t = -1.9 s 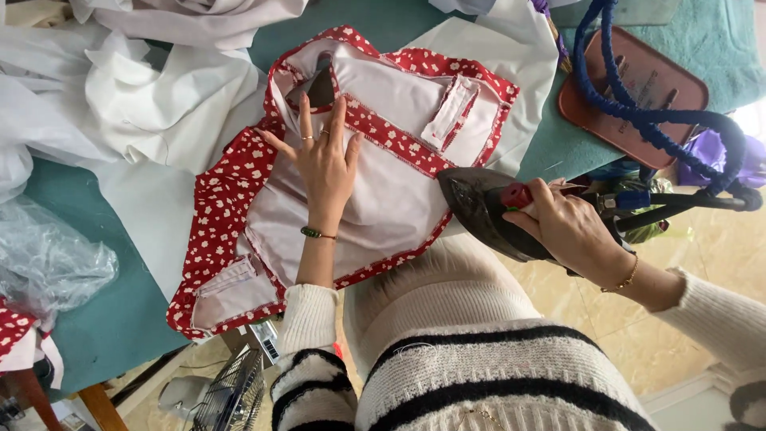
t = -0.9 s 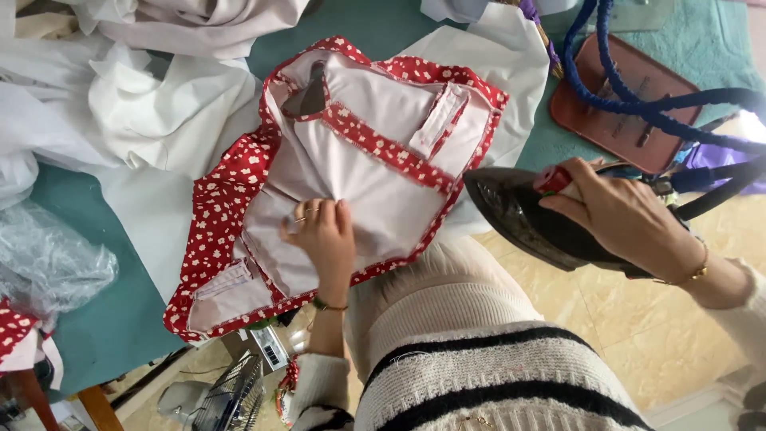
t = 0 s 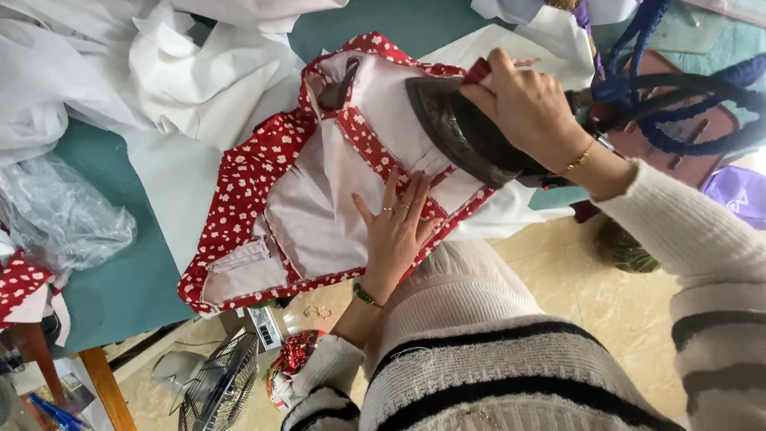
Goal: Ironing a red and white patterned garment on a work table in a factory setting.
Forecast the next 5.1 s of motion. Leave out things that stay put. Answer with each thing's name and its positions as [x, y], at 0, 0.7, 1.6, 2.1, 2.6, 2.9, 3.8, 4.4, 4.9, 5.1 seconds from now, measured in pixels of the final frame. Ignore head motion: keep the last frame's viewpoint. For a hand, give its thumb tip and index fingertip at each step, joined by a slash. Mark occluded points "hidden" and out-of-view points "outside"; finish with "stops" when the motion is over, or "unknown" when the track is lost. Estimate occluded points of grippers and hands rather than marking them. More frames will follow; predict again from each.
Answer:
black steam iron with red handle: [491, 129] [450, 143] [480, 175] [502, 129] [476, 187] [471, 141] [497, 184] [698, 155] [706, 146] [706, 146]
left hand: [443, 218]/[429, 178] [405, 197]/[400, 182] [381, 192]/[374, 178] [377, 193]/[365, 178] [367, 179]/[362, 164] [382, 170]/[382, 155] [394, 177]/[395, 155] [457, 189]/[451, 151] [435, 65]/[431, 57] [421, 62]/[421, 64]
right hand: [463, 96]/[494, 68] [424, 128]/[450, 99] [453, 169]/[481, 136] [473, 90]/[508, 68] [453, 194]/[480, 163] [448, 128]/[475, 94] [471, 196]/[491, 160] [694, 123]/[708, 118] [626, 120]/[628, 103] [522, 122]/[518, 126]

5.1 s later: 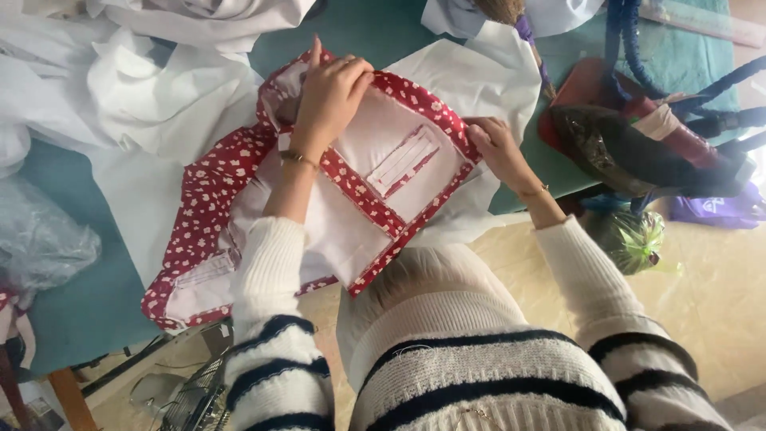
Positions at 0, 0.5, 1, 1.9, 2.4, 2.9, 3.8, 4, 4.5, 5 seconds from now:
red and white floral garment: [317, 192] [304, 218] [301, 209] [302, 208] [288, 197] [104, 119] [282, 133] [270, 126] stops
black steam iron with red handle: [640, 146] [640, 146] [640, 146] [640, 146] [640, 146] [640, 146] [640, 146] [640, 146] [573, 154] [371, 118]
left hand: [369, 76]/[369, 78] [292, 142]/[288, 139] [371, 139]/[372, 135] [341, 120]/[338, 86] [210, 132]/[219, 128] [101, 36]/[97, 74] [390, 230]/[376, 189] [407, 240]/[391, 202] [387, 192]/[370, 157] [311, 138]/[287, 109]
right hand: [470, 130]/[469, 134] [442, 190]/[445, 183] [423, 169]/[430, 159] [454, 162]/[458, 144] [400, 127]/[412, 134] outside [468, 167]/[464, 127] [604, 117]/[642, 80] [568, 131]/[565, 102] [340, 108]/[357, 74]

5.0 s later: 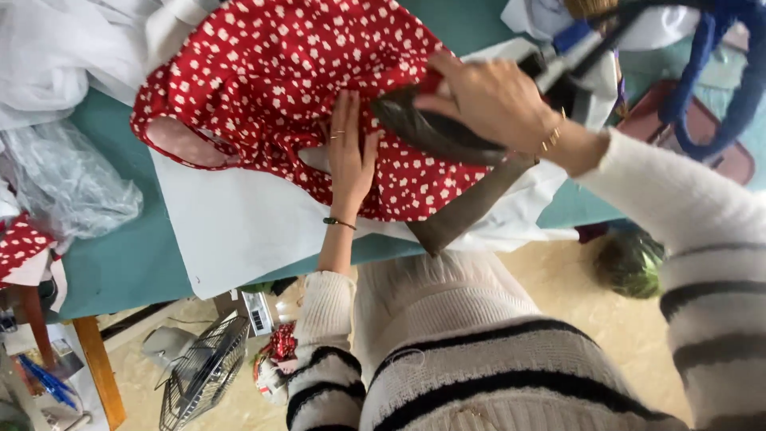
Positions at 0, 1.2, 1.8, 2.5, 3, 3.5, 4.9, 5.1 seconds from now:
black steam iron with red handle: [455, 122] [486, 179] [466, 153] [431, 100] [465, 175] [431, 106] [697, 210] [705, 185]
left hand: [374, 129]/[356, 96] [428, 241]/[425, 211] [420, 246]/[420, 219] [419, 243]/[417, 221] [384, 139]/[372, 103] [363, 130]/[352, 108] [462, 228]/[457, 194] [454, 229]/[453, 203]
right hand: [417, 105]/[439, 72] [460, 187]/[481, 150] [433, 147]/[461, 113] [387, 52]/[419, 16] [440, 165]/[468, 133] [389, 56]/[426, 33] [681, 169]/[690, 171] [716, 146]/[732, 158]

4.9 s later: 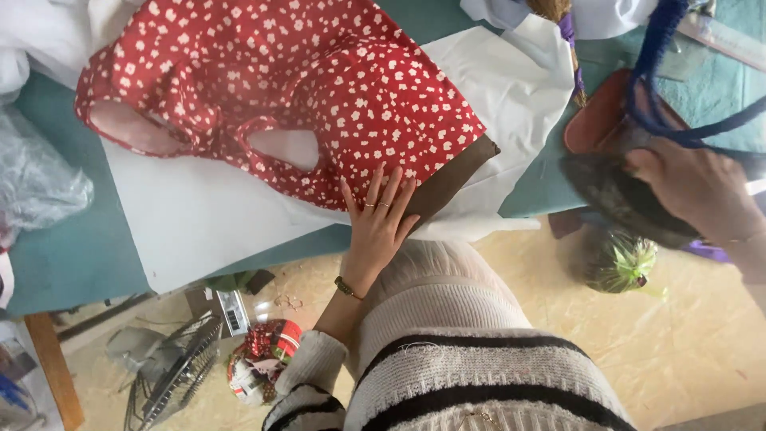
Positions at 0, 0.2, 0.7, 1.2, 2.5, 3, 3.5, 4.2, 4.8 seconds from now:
red and white floral garment: [293, 98] [293, 98] [297, 107] [320, 125] [305, 137] stops
black steam iron with red handle: [646, 194] [657, 171] [654, 169] [654, 169] [665, 166] [562, 177] [421, 133] [415, 167] [524, 169]
left hand: [421, 214]/[414, 179] [413, 215]/[410, 188] [360, 207]/[363, 189] [382, 248]/[381, 250] [398, 201]/[372, 167] [383, 214]/[351, 183] [369, 223]/[344, 190] [369, 222]/[347, 192] [379, 224]/[350, 191]
right hand: [632, 154]/[642, 156] [667, 132]/[682, 144] [501, 127]/[492, 114] [495, 159]/[497, 166] [652, 150]/[667, 120] [568, 157]/[565, 118] [406, 108]/[429, 92] [401, 151]/[422, 136] [518, 109]/[537, 129]

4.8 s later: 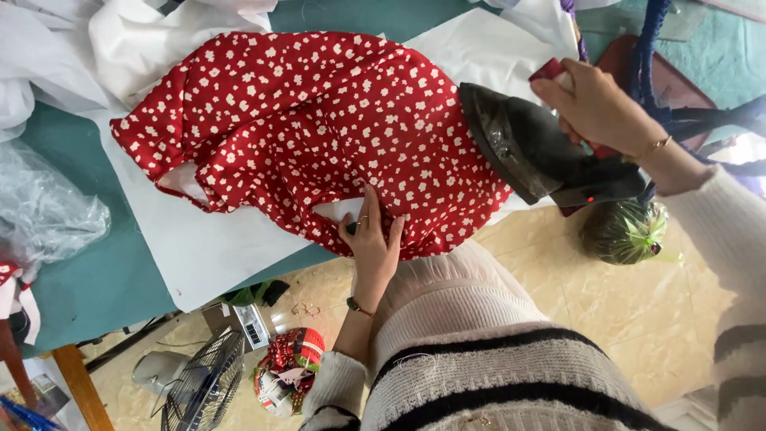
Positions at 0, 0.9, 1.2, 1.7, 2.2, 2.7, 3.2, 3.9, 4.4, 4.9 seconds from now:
red and white floral garment: [323, 138] [323, 138] [323, 138] [323, 138] [323, 138] [323, 138] [323, 138] [331, 139] [362, 102] [398, 104]
black steam iron with red handle: [551, 144] [421, 170] [419, 162] [458, 138] [441, 117] [486, 181] [613, 208] [671, 127] stops
left hand: [403, 218]/[371, 188] [393, 220]/[370, 204] [404, 220]/[380, 207] [395, 218]/[367, 200] [355, 214]/[338, 192] [375, 178]/[361, 157] [424, 185]/[402, 151] [294, 118]/[279, 71] [261, 7]/outside [389, 131]/[370, 94]
right hand: [537, 85]/[557, 103] [388, 187]/[409, 152] [381, 171]/[407, 129] [432, 126]/[465, 95] [411, 90]/[445, 65] [471, 184]/[483, 157] [610, 177]/[616, 172] [591, 109]/[580, 106] [525, 129]/[524, 127] [533, 163]/[539, 150]

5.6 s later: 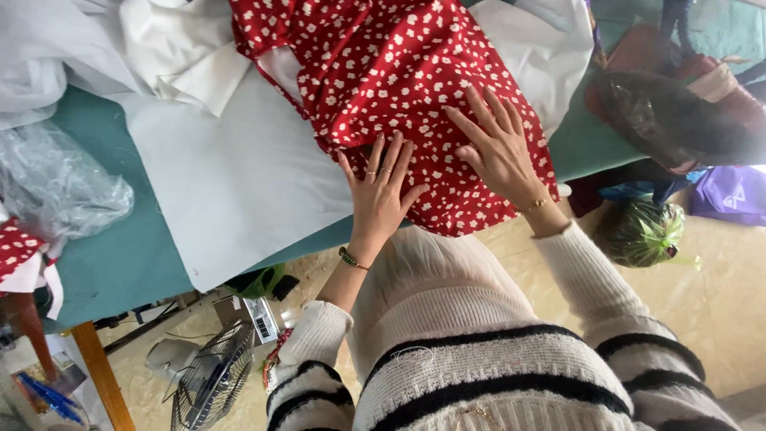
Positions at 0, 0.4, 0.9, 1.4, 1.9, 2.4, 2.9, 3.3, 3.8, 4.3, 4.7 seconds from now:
red and white floral garment: [407, 102] [409, 107] [409, 107] [409, 107] [395, 111] [395, 112] [397, 108] [399, 111] [413, 101] [412, 85] [385, 80]
black steam iron with red handle: [682, 114] [682, 114] [688, 121] [440, 138] [448, 157] [428, 148] [432, 146] [542, 171] [697, 123] [712, 100] [712, 100]
left hand: [429, 182]/[413, 141] [419, 194]/[407, 152] [403, 163]/[380, 129] [390, 190]/[385, 191] [333, 146]/[326, 133] [316, 142]/[315, 153] [313, 147]/[313, 151] [325, 158]/[315, 144] [406, 150]/[390, 132] [387, 160]/[384, 158] [312, 22]/outside
right hand: [458, 153]/[448, 106] [535, 104]/[567, 63] [682, 91]/[675, 65] [406, 151]/[409, 116] [439, 168]/[452, 130] [403, 154]/[421, 117] [408, 153]/[421, 110] [526, 170]/[528, 122] [688, 95]/[702, 92] [611, 99]/[628, 80] [519, 113]/[521, 95]

